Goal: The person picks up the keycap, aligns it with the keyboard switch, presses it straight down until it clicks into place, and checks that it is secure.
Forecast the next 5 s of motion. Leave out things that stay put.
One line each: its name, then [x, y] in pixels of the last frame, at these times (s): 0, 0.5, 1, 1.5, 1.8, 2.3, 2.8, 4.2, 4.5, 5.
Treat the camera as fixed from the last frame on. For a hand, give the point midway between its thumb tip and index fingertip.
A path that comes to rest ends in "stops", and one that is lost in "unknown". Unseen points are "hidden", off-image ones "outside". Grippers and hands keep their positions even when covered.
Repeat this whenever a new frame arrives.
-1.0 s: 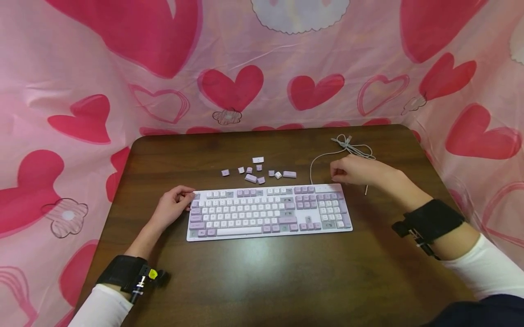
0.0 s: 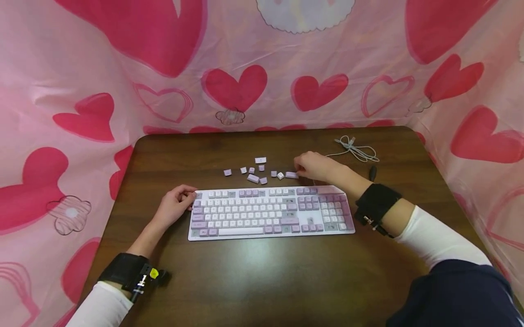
long purple Enter keycap: [292, 174] [292, 175] [294, 176] [297, 188] [293, 201] [289, 212] stops
right hand: [298, 174] [292, 177] [295, 177] [297, 191] [292, 209] [289, 216] stops

